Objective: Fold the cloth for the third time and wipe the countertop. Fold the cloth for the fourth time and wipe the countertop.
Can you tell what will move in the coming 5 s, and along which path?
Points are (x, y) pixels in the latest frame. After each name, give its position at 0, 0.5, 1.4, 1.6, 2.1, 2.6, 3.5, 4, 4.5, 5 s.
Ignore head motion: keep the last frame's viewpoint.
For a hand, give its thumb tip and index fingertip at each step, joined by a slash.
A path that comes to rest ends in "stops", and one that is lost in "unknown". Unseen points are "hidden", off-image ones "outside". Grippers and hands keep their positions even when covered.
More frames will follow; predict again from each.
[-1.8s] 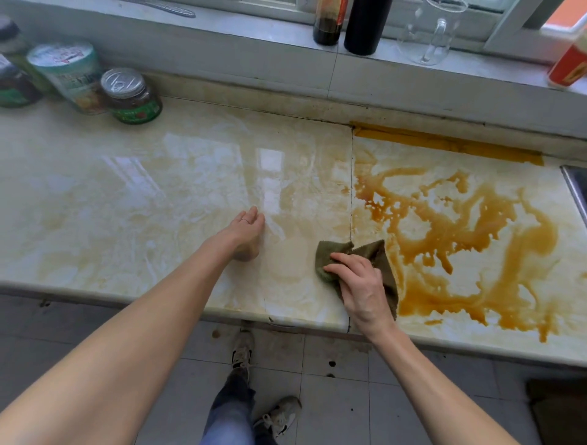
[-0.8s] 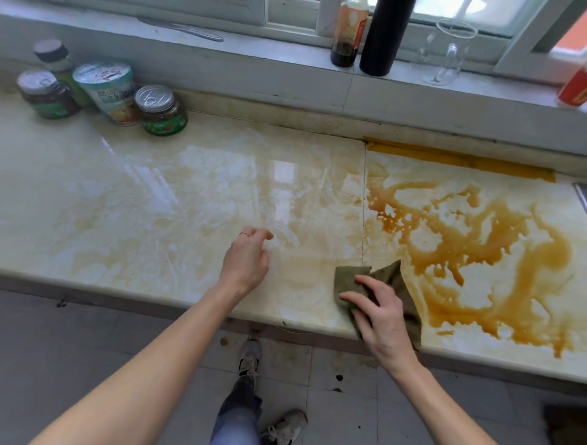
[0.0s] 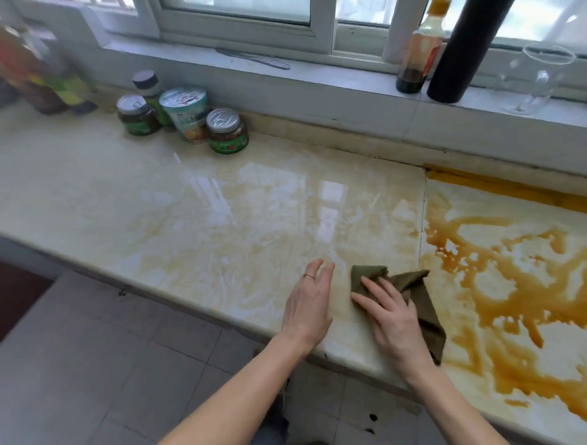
dark olive-brown cloth: (400, 305) (403, 287) (434, 261) (408, 301) (449, 327) (465, 342) (480, 361) (458, 338) (462, 313) (446, 302)
left hand: (317, 295)/(330, 257) (305, 288)/(313, 253) (313, 283)/(328, 250) (334, 289)/(349, 260) (357, 297)/(374, 265) (353, 299)/(374, 264) (356, 298)/(374, 266) (357, 298)/(375, 265) (356, 295)/(376, 262) (368, 291)/(376, 270)
right hand: (372, 315)/(355, 293) (373, 296)/(358, 270) (416, 261)/(403, 235) (390, 308)/(383, 284) (428, 338)/(419, 308) (446, 352)/(429, 318) (464, 377)/(439, 343) (427, 348)/(420, 316) (454, 323)/(428, 289) (473, 288)/(468, 274)

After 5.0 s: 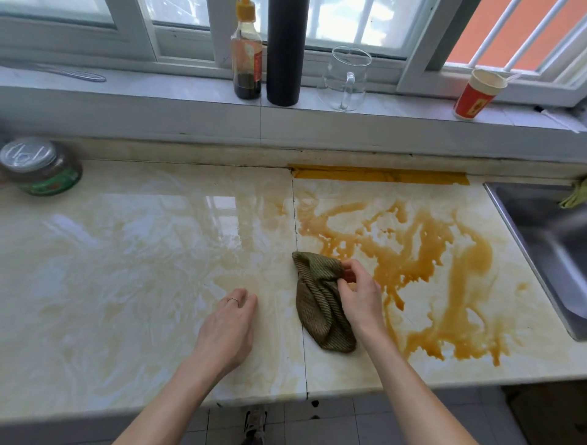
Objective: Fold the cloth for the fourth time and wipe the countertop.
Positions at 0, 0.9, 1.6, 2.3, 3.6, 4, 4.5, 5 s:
dark olive-brown cloth: (323, 299) (295, 301) (340, 286) (356, 279) (318, 240) (303, 229) (301, 211) (300, 206)
left hand: (249, 317)/(255, 289) (247, 309)/(252, 284) (231, 293)/(244, 281) (256, 284)/(259, 258) (249, 245)/(251, 224) (252, 238)/(246, 210) (263, 240)/(248, 209) (263, 240)/(248, 208)
right hand: (341, 279)/(334, 267) (328, 309)/(317, 311) (323, 298)/(319, 267) (352, 297)/(339, 263) (303, 252)/(304, 226) (287, 250)/(282, 221) (295, 222)/(285, 206) (287, 212)/(286, 199)

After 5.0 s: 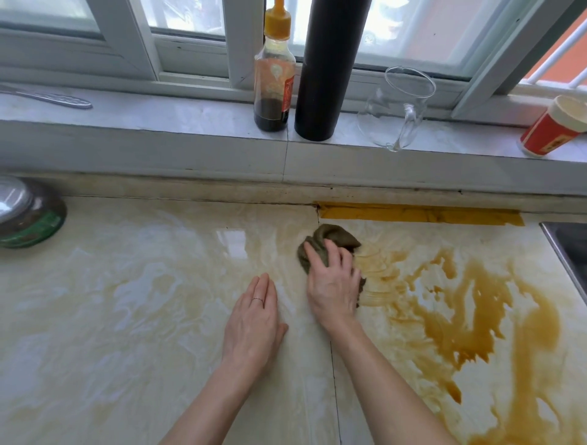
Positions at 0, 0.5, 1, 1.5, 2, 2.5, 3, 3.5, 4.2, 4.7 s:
dark olive-brown cloth: (330, 259) (309, 242) (347, 238) (335, 234) (371, 268) (383, 292) (358, 352) (404, 356) (415, 426) outside
left hand: (289, 310)/(270, 267) (289, 318)/(233, 261) (290, 317)/(237, 261) (290, 320)/(239, 263) (292, 320)/(241, 263) (291, 321)/(240, 265) (293, 328)/(271, 283) (325, 385)/(325, 333) (340, 395)/(322, 343) (358, 413)/(342, 365)
right hand: (316, 267)/(313, 248) (290, 249)/(289, 236) (332, 251)/(329, 228) (320, 244)/(317, 220) (357, 288)/(354, 261) (365, 311)/(365, 281) (354, 382)/(339, 348) (395, 392)/(383, 354) outside/(393, 435) outside

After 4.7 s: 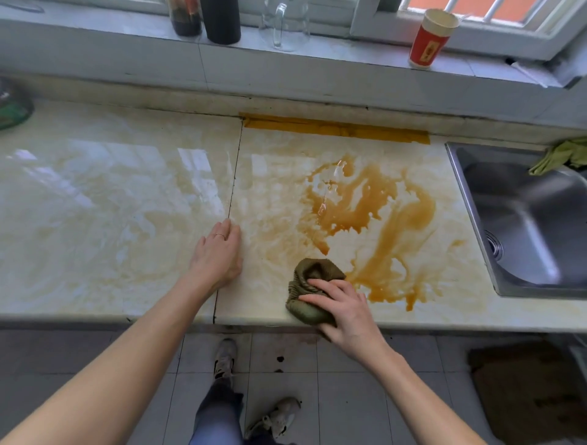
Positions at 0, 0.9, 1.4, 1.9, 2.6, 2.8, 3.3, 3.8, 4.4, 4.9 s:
dark olive-brown cloth: (316, 291) (318, 272) (321, 246) (323, 228) (321, 217) (277, 227) (278, 223) (274, 207) (291, 177) (311, 159)
left hand: (239, 252)/(234, 221) (243, 265)/(237, 225) (243, 266)/(238, 225) (244, 266)/(238, 224) (243, 264)/(238, 221) (243, 263)/(239, 218) (241, 266)/(238, 217) (235, 252)/(238, 219) (241, 204)/(241, 182) (264, 192)/(250, 148)
right hand: (322, 327)/(302, 294) (311, 297)/(300, 275) (317, 270)/(304, 249) (314, 248)/(298, 225) (309, 244)/(303, 224) (272, 262)/(256, 240) (271, 256)/(258, 226) (266, 238)/(249, 209) (284, 196)/(272, 168) (300, 174)/(291, 151)

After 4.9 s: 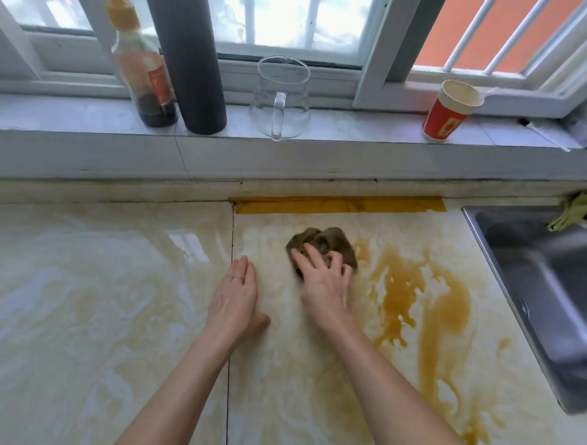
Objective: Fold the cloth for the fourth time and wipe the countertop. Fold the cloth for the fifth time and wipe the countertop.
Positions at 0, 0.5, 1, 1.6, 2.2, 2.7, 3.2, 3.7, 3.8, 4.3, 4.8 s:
dark olive-brown cloth: (322, 253) (327, 219) (357, 250) (315, 330) (346, 351) (370, 366) (376, 441) (391, 379) (399, 371) (385, 397) (351, 427)
left hand: (272, 309)/(249, 252) (276, 311)/(249, 250) (277, 316)/(251, 252) (274, 366)/(245, 300) (246, 405)/(235, 336) (267, 440)/(255, 372) outside/(281, 384) outside/(278, 387) outside/(279, 387) outside/(292, 379) (289, 444)/(272, 379)
right hand: (310, 273)/(297, 244) (312, 234)/(304, 206) (342, 268)/(334, 243) (306, 356)/(285, 336) (338, 396)/(321, 369) (370, 396)/(349, 378) (413, 441)/(405, 396) (401, 412)/(384, 384) (416, 396)/(397, 371) (405, 418)/(388, 391) (383, 436)/(369, 412)

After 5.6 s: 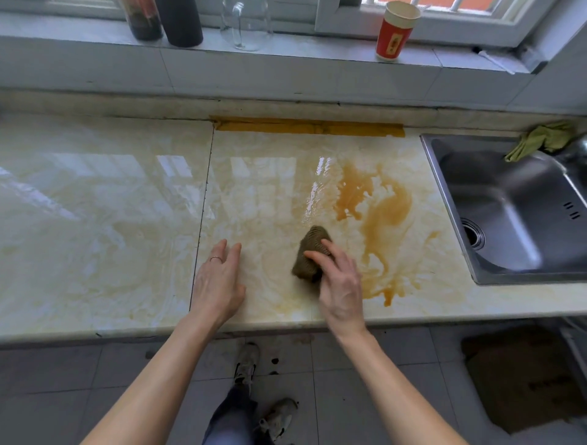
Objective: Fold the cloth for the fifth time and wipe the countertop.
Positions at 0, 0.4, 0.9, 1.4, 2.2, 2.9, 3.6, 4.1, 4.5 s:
dark olive-brown cloth: (314, 256) (345, 268) (363, 272) (378, 268) (328, 274) (370, 263) (326, 244) (319, 216) (340, 192)
left hand: (237, 282)/(235, 240) (242, 286)/(240, 243) (257, 285)/(255, 245) (271, 283)/(266, 244) (275, 284)/(269, 240) (275, 285)/(269, 239) (267, 255)/(265, 227) (260, 224)/(259, 197) (261, 198)/(259, 172)
right hand: (327, 269)/(311, 252) (353, 293)/(331, 268) (349, 293)/(352, 289) (390, 292)/(369, 263) (302, 294)/(301, 262) (374, 285)/(354, 260) (313, 264)/(302, 243) (301, 234)/(295, 207) (322, 200)/(316, 179)

